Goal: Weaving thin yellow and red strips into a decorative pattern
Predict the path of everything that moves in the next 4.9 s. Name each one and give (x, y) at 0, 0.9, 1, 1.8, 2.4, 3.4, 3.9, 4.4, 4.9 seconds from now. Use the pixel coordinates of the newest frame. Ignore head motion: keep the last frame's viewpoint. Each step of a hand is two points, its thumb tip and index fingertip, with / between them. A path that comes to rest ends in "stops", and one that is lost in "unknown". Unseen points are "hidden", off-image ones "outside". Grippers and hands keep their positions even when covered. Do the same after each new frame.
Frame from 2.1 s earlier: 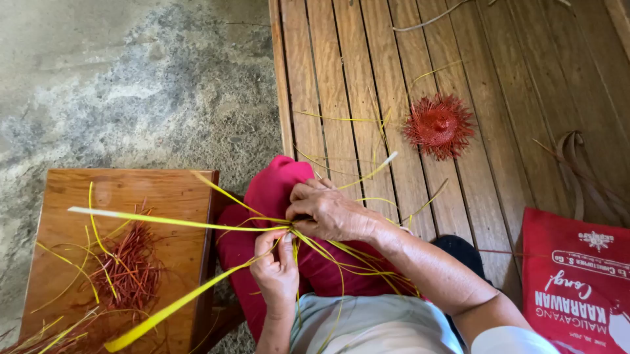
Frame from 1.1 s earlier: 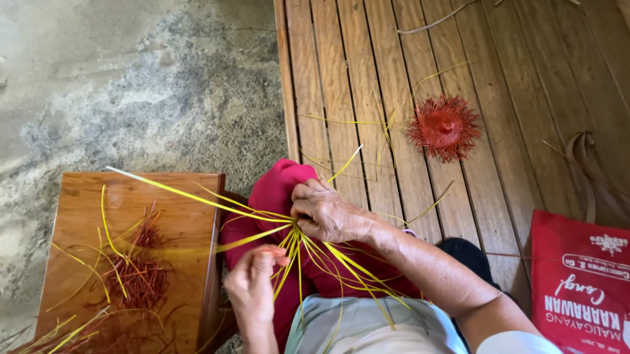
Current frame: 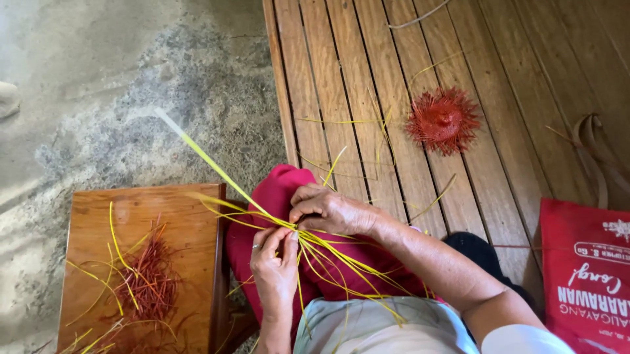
right hand: (297, 225)/(293, 224) (301, 243)/(308, 244) (313, 256)/(306, 255) (318, 249)/(316, 250) (303, 241)/(306, 243) (301, 223)/(292, 229) (302, 219)/(300, 205) (296, 251)/(300, 256) (308, 236)/(319, 245)

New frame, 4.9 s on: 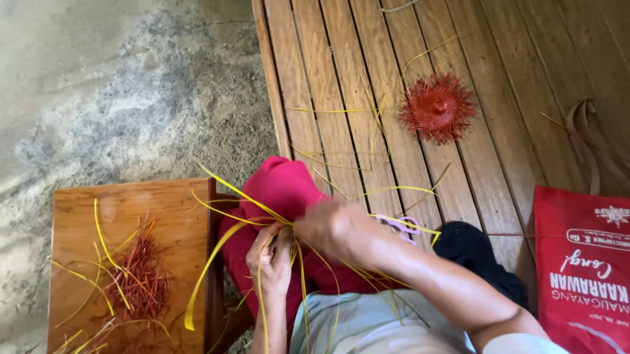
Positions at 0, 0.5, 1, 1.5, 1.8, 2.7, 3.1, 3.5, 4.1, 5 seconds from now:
bunch of thin yellow weaving strips: (292, 226) (292, 227) (296, 229) (295, 228) (294, 226) (285, 228) (294, 231) (294, 226) (285, 228) (282, 287)
left hand: (285, 232)/(285, 227) (285, 234)/(285, 229) (283, 229)/(284, 225) (286, 231)/(286, 227) (288, 232)/(288, 228) (285, 231)/(287, 226) (282, 228)/(289, 229) (275, 226)/(281, 222) (283, 285)/(289, 279) (273, 303)/(276, 278)
right hand: (301, 232)/(313, 241) (289, 218)/(283, 217) (309, 249)/(305, 247) (302, 231)/(300, 225) (298, 226)/(299, 223) (285, 224)/(294, 214) (288, 258)/(304, 218) (312, 238)/(308, 221) (301, 236)/(316, 246) (300, 293)/(323, 296)

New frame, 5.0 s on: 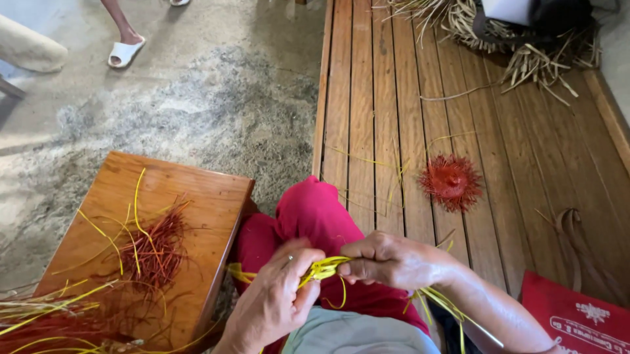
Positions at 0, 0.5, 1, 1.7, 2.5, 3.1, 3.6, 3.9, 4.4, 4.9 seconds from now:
bunch of thin yellow weaving strips: (324, 266) (311, 266) (321, 272) (319, 265) (305, 258) (278, 272) (290, 273) (284, 279) (292, 282) (321, 250)
left hand: (311, 280)/(322, 257) (333, 283)/(320, 261) (328, 296)/(323, 257) (325, 283)/(312, 270) (301, 267)/(300, 245) (284, 273)/(281, 255) (293, 280)/(285, 262) (307, 307)/(283, 273) (302, 286)/(294, 267) (319, 274)/(312, 266)
right hand: (342, 272)/(356, 284) (328, 271)/(347, 279) (340, 276)/(367, 273) (346, 264)/(350, 257) (326, 259)/(315, 239) (305, 326)/(287, 310) (320, 270)/(316, 270) (320, 298)/(315, 289) (319, 309)/(314, 244) (308, 261)/(305, 247)

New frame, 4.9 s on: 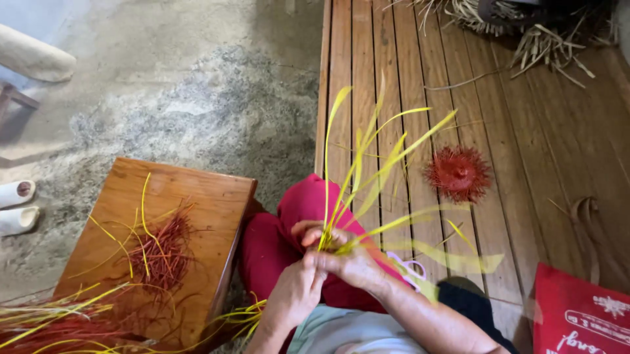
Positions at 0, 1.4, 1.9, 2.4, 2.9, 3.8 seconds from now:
bunch of thin yellow weaving strips: (324, 248) (326, 268) (326, 295) (333, 300) (310, 287) (283, 247)
left hand: (324, 271)/(317, 263) (328, 276)/(315, 260) (330, 310)/(318, 297) (329, 308)/(319, 300) (310, 286)/(305, 276) (215, 259)/(214, 226)
right hand: (309, 259)/(307, 246) (378, 197)/(367, 234) (364, 216)/(356, 245) (434, 241)/(432, 249) (308, 287)/(300, 262) (290, 257)/(296, 256)

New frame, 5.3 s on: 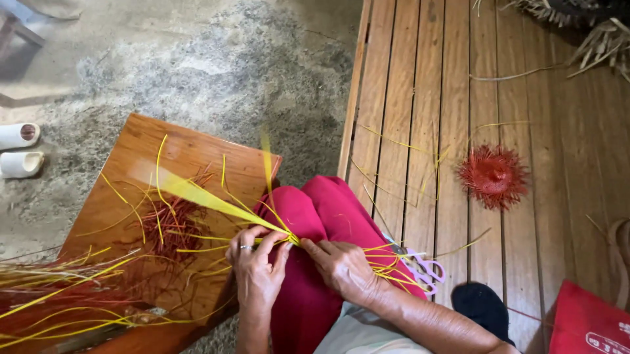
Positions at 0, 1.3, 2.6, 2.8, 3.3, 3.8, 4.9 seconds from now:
left hand: (290, 243)/(285, 235) (288, 235)/(285, 232) (287, 240)/(288, 240) (283, 245)/(289, 240) (283, 232)/(284, 233) (282, 242)/(287, 239) (277, 240)/(279, 240)
right hand: (312, 258)/(304, 241) (315, 255)/(305, 238) (302, 244)/(297, 231) (303, 245)/(300, 233) stops

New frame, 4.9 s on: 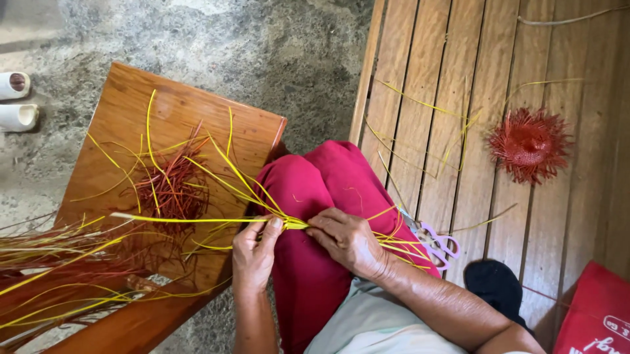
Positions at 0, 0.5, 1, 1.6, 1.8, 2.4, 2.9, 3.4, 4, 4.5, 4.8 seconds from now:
left hand: (276, 220)/(280, 219) (282, 228)/(283, 223) (279, 234)/(271, 230) (282, 236)/(281, 230) stops
right hand: (309, 231)/(308, 222) (310, 231)/(309, 224) (305, 233)/(307, 228) (304, 234)/(306, 228) (305, 233)/(306, 229) (303, 235)/(301, 224) (300, 232)/(301, 226) (301, 237)/(298, 231) (298, 245)/(302, 236) (298, 234)/(299, 230) (298, 235)/(296, 231)

